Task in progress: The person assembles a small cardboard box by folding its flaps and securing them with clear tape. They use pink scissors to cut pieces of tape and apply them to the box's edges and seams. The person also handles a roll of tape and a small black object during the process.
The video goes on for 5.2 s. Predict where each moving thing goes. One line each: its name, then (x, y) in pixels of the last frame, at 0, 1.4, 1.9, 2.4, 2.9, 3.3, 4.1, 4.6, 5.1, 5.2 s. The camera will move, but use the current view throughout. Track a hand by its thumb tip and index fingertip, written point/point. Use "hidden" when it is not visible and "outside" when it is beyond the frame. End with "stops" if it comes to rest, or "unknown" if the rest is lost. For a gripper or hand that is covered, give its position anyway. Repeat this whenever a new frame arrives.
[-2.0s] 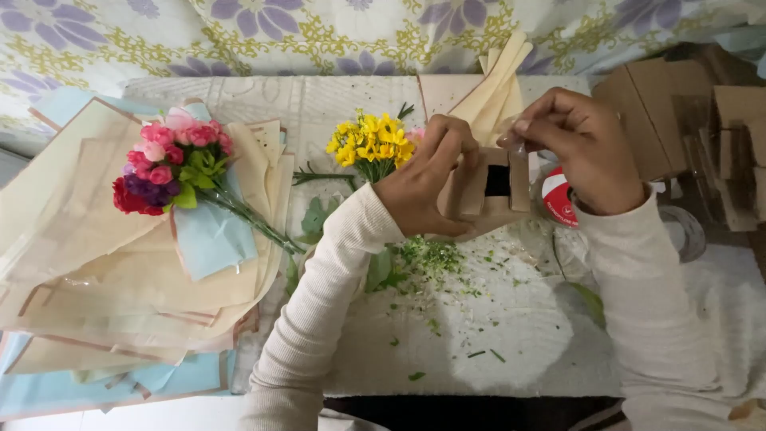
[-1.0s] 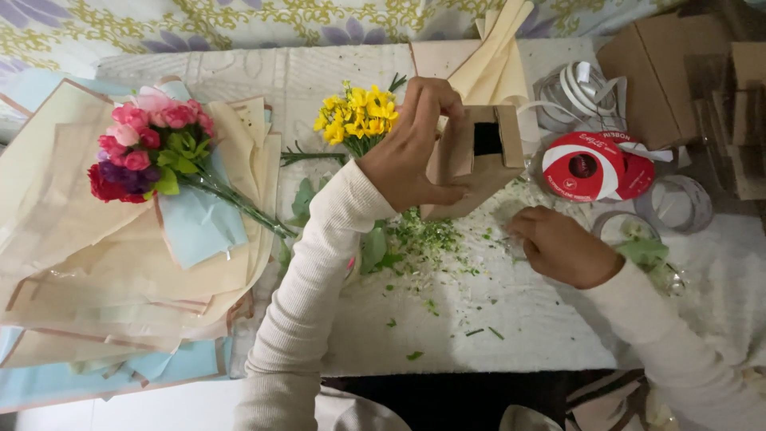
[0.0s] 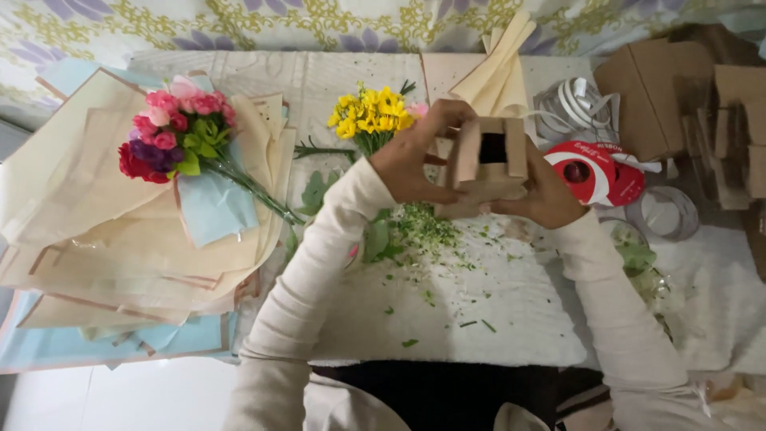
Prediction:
small brown cardboard box: (487, 165) (502, 223) stops
pink-handled scissors: (353, 253) (353, 253) (335, 263) (426, 240) (457, 240) (457, 238) (452, 240) (456, 233) stops
roll of clear tape: hidden (320, 248) (297, 249) (354, 215) (404, 202) (408, 208) (405, 210) (412, 214) stops
left hand: (466, 196)/(476, 115) (306, 215)/(307, 212) (314, 229)/(314, 218) (384, 189)/(385, 169) (413, 221)/(422, 176) (413, 206)/(417, 189) (397, 195)/(400, 200) (365, 176)/(368, 194) (392, 194)/(373, 201) (392, 193)/(372, 199)
right hand: (485, 212)/(493, 135) (383, 273)/(369, 267) (334, 255)/(308, 236) (372, 295)/(370, 224) (404, 243)/(427, 219) (401, 248)/(434, 223) (394, 245)/(423, 215) (406, 249)/(437, 214) stops

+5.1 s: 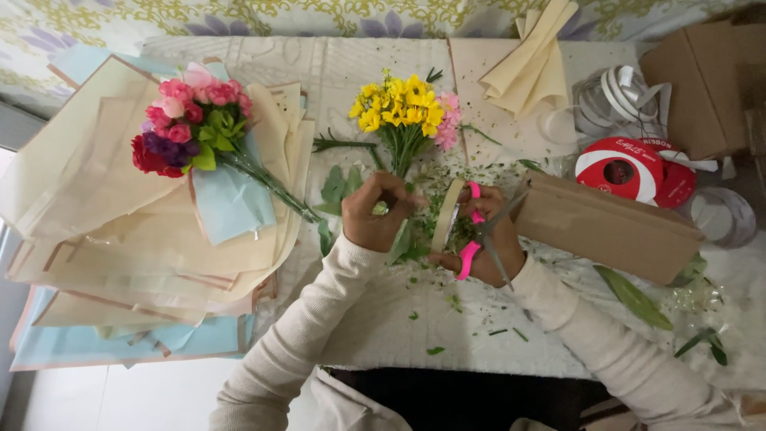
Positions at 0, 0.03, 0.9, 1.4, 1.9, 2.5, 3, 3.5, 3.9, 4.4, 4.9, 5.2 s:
pink-handled scissors: (481, 232) (481, 232) (470, 212) (479, 205) (473, 174) (522, 190) (507, 191) (513, 194) (513, 193) (517, 197) (547, 208) (610, 217)
roll of clear tape: (448, 215) (447, 216) (441, 217) (446, 207) (446, 204) (447, 202) (444, 209) (447, 211) (450, 211) (452, 211) (464, 217) (450, 211)
left hand: (421, 193)/(402, 200) (421, 191)/(401, 197) (425, 197)/(435, 202) (454, 169)/(452, 172) (466, 131)/(460, 129) (479, 150)/(476, 153) (483, 152)/(478, 151) (464, 122)/(476, 115) (459, 207)/(497, 91) (469, 184)/(491, 105) (466, 188)/(505, 119) (449, 162)/(487, 105)
right hand: (431, 256)/(466, 214) (431, 256)/(465, 213) (429, 246)/(453, 205) (431, 237)/(465, 187) (438, 209)/(455, 170) (533, 195)/(543, 210) (511, 194)/(524, 214) (534, 203)/(532, 218) (534, 192)/(531, 218) (543, 209)/(539, 227) (577, 230)/(586, 222) (604, 298)/(597, 193)

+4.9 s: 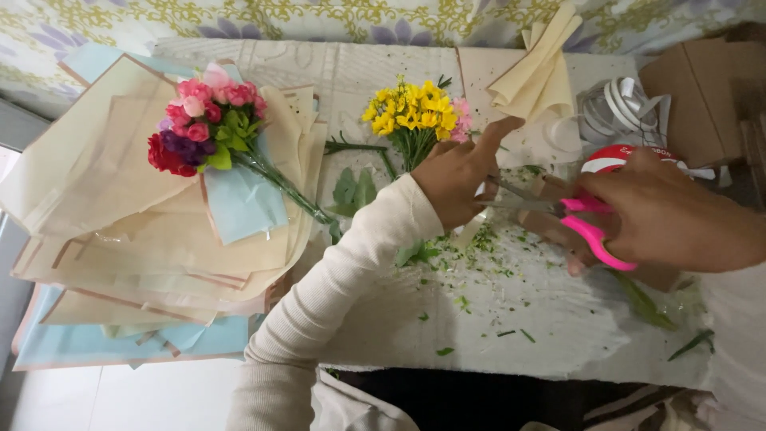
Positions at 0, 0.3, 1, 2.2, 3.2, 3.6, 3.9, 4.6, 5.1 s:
pink-handled scissors: (560, 211) (618, 220) (508, 205) (480, 187) (507, 190) (487, 199) (453, 227) (479, 214) (479, 214)
roll of clear tape: (474, 220) (459, 214) (458, 209) (458, 197) (443, 216) (433, 216) (413, 220) (413, 220) hidden
piece of clear tape: hidden hidden hidden hidden hidden (448, 169) (466, 166) (489, 171) (559, 135)
left hand: (479, 191)/(521, 125) (465, 165)/(505, 111) (473, 166)/(490, 96) (455, 149)/(480, 126) (441, 157)/(479, 107) (451, 152)/(469, 96) (458, 154)/(479, 115) (475, 159)/(503, 105) (560, 118)/(580, 93)
right hand: (587, 232)/(596, 224) (613, 299)/(605, 197) (439, 244)/(493, 172) (434, 220)/(457, 164) (540, 202)/(526, 187) (497, 220)/(511, 198) (443, 230)/(456, 176) (493, 178)/(498, 172) (575, 150)/(575, 151)

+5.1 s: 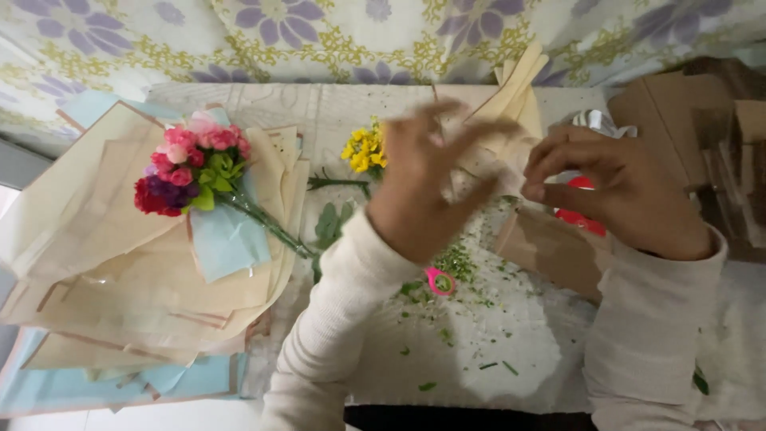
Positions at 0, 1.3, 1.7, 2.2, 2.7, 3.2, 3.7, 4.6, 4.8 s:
piece of clear tape: (515, 177) (520, 171) (517, 174) (517, 172) (515, 172) (516, 171) (516, 166) (513, 160) (509, 152)
left hand: (505, 167)/(518, 146) (499, 162)/(508, 141) (484, 156)/(509, 120) (492, 157)/(509, 125) (490, 157)/(506, 129) (503, 144)/(509, 130) (505, 145)/(511, 130) (512, 137)/(511, 135) (509, 136)/(512, 129)
right hand: (530, 191)/(529, 192) (540, 176)/(531, 152) (537, 178)/(531, 144) (534, 170)/(527, 154) (531, 172)/(523, 151) (530, 169)/(522, 151) (529, 168)/(519, 153) (528, 175)/(525, 133) (538, 160)/(520, 160)

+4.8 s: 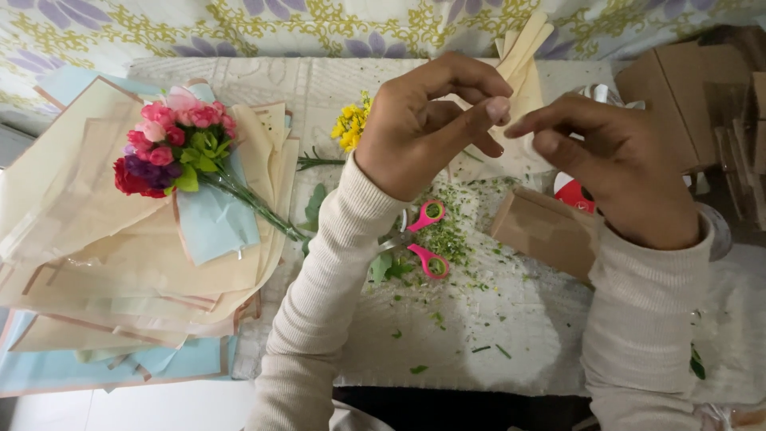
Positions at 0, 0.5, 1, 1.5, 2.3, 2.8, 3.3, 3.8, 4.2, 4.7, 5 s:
small brown cardboard box: (553, 233) (553, 233) (553, 233) (553, 233) (553, 233) (553, 233) (608, 231) (550, 208) (567, 211) (564, 213) (568, 208)
piece of clear tape: (500, 125) (497, 182) (507, 141) (452, 112) (461, 142) (564, 169) (758, 149) (677, 146) (694, 152) (679, 145) (677, 143)
left hand: (500, 106)/(505, 99) (446, 74)/(458, 64) (507, 135)/(499, 133) (450, 101)/(447, 98) (456, 133)/(460, 138) (558, 173)/(557, 180) (575, 265)/(604, 202) (506, 245)/(501, 169) (527, 256)/(541, 198) (552, 263)/(537, 214) (557, 261)/(537, 209)
right hand: (535, 135)/(515, 135) (501, 167)/(516, 174) (518, 146)/(505, 142) (442, 226)/(442, 210) (461, 206)/(448, 193) (574, 164)/(582, 165) outside (573, 237)/(665, 133) (580, 250)/(670, 136) (591, 243)/(659, 136) (592, 234)/(656, 135)

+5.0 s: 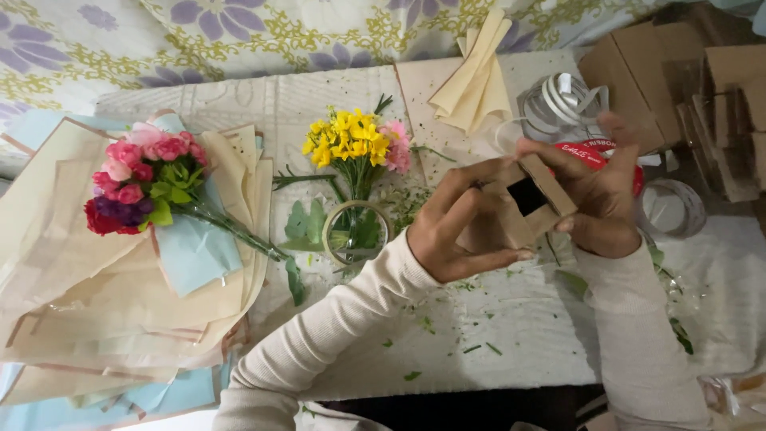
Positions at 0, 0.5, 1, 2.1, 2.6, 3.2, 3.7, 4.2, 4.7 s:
piece of clear tape: (626, 129) (644, 129) (699, 132) (560, 232) (570, 238) (554, 236) (567, 234) (561, 231) (553, 234)
left hand: (524, 257)/(498, 208) (516, 220)/(531, 175) (507, 201)/(522, 174) (514, 205)/(522, 178) stops
right hand: (558, 225)/(607, 123) (561, 226)/(622, 122) (640, 255)/(660, 139) (666, 258)/(573, 219) (677, 270)/(569, 230) (667, 264)/(569, 226) (681, 265)/(570, 224) (667, 261)/(566, 223) (662, 263)/(563, 226)

